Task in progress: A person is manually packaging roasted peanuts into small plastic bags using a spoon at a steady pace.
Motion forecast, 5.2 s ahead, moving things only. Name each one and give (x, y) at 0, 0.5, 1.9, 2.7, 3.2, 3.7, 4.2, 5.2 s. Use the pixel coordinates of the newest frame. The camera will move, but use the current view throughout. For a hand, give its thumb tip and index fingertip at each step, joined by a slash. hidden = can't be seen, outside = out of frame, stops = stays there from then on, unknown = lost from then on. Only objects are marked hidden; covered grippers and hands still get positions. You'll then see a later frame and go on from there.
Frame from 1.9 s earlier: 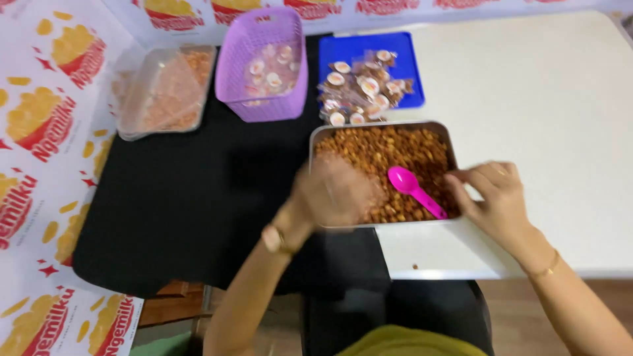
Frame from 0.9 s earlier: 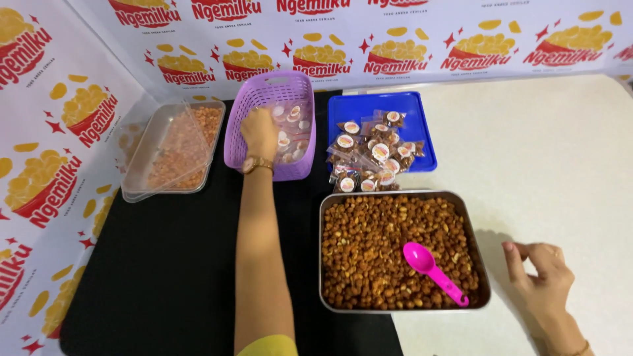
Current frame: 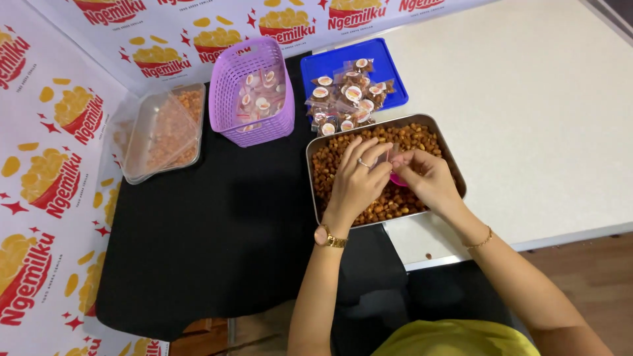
pink plastic measuring spoon: (399, 180) (399, 180) (399, 180) (411, 188) (404, 189) (399, 173) (407, 165) (394, 161)
small clear plastic bag with round label: (386, 158) (387, 181) (389, 187) (310, 265) (315, 270) (340, 271) (340, 267) (364, 184)
left hand: (389, 164)/(389, 166) (409, 194)/(387, 160) (406, 190)/(392, 166) (301, 279)/(307, 242) (307, 275)/(321, 248) (340, 283)/(336, 251) (346, 281)/(331, 246) (382, 185)/(354, 169)
right hand: (395, 163)/(393, 160) (404, 182)/(404, 175) (399, 188)/(403, 180) (433, 194)/(440, 192) (409, 181)/(404, 180) (411, 164)/(402, 171) (423, 158)/(411, 160) (410, 164)/(402, 152)

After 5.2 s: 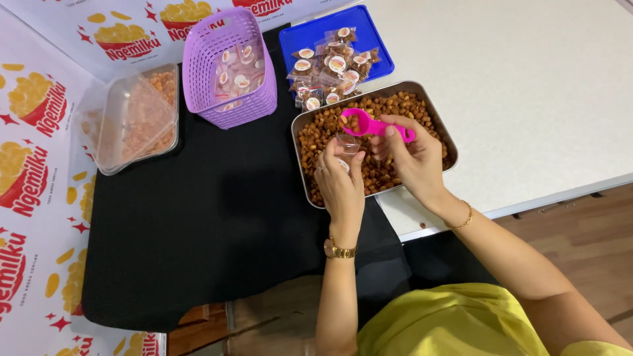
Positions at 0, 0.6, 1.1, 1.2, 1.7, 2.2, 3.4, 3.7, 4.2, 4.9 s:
pink plastic measuring spoon: (375, 127) (376, 136) (397, 128) (399, 137) (387, 145) (377, 144) (376, 121) (402, 125) (391, 131) (378, 126)
small clear plastic bag with round label: (345, 154) (348, 157) (331, 156) (317, 153) (324, 157) (333, 156) (329, 156) (290, 166) (318, 163) (341, 163)
left hand: (364, 154)/(334, 140) (367, 157)/(335, 141) (348, 153)/(323, 141) (332, 147)/(308, 133) (339, 154)/(316, 137) (349, 156)/(325, 137) (335, 158)/(322, 141) (278, 167)/(290, 142) (321, 160)/(315, 140) (357, 164)/(336, 140)
right hand: (390, 128)/(382, 116) (387, 136)/(376, 130) (409, 116)/(394, 119) (404, 121)/(397, 130) (395, 130)/(386, 139) (386, 137)/(375, 136) (387, 119)/(375, 114) (404, 112)/(401, 120) (405, 113)/(392, 123) (391, 101)/(379, 118)

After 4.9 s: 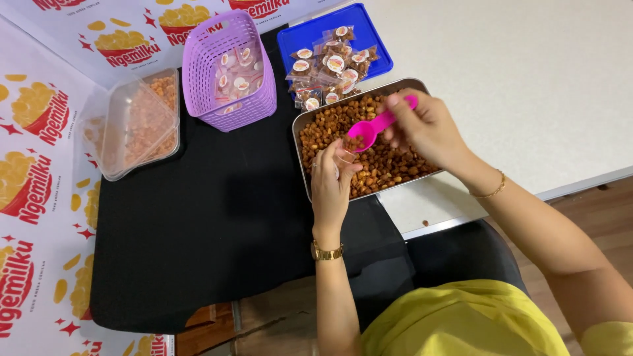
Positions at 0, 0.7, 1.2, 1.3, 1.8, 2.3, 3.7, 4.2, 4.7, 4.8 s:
pink plastic measuring spoon: (380, 123) (377, 121) (411, 136) (414, 131) (419, 119) (366, 132) (430, 138) (415, 147) (411, 142) (412, 140)
small clear plastic bag with round label: (343, 161) (336, 159) (336, 159) (337, 160) (339, 161) (343, 165) (319, 174) (325, 168) (331, 171) (332, 171)
left hand: (359, 162)/(337, 139) (351, 161)/(332, 140) (350, 159)/(333, 141) (351, 160)/(332, 141) (360, 163)/(335, 141) (362, 164)/(336, 141) (303, 161)/(327, 149) (343, 159)/(338, 153) (303, 169)/(343, 155) (306, 168)/(344, 156)
right hand: (393, 97)/(381, 115) (383, 112)/(376, 118) (412, 115)/(415, 132) (423, 106)/(418, 126) (439, 87)/(424, 107) (368, 116)/(367, 126) (434, 127)/(432, 132) (423, 127)/(418, 143) (421, 118)/(412, 134) (423, 116)/(414, 132)

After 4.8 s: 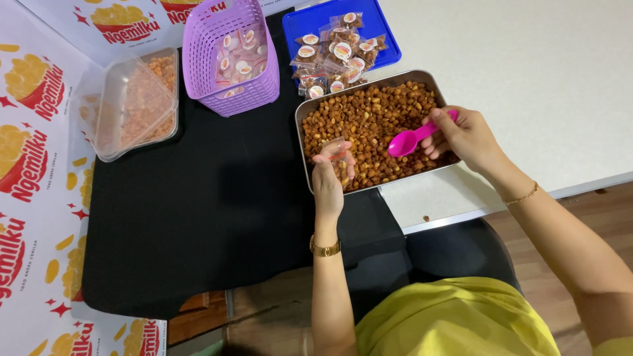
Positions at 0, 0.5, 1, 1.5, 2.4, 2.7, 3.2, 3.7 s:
pink plastic measuring spoon: (420, 133) (407, 135) (410, 120) (384, 121) (384, 118) (383, 120) (378, 130) (409, 116)
small clear plastic bag with round label: (337, 161) (340, 160) (340, 161) (352, 166) (351, 163) (350, 162) (350, 161) (341, 162)
left hand: (312, 157)/(351, 146) (314, 156)/(352, 146) (313, 158)/(354, 147) (344, 160)/(360, 148) (340, 159)/(360, 152) (335, 158)/(360, 150) (329, 159)/(358, 149) (350, 156)/(346, 139)
right hand: (434, 108)/(423, 125) (417, 117)/(409, 130) (425, 98)/(412, 111) (393, 89)/(386, 111) (396, 94)/(386, 108) (395, 102)/(382, 110) (397, 123)/(381, 122) (425, 116)/(412, 106)

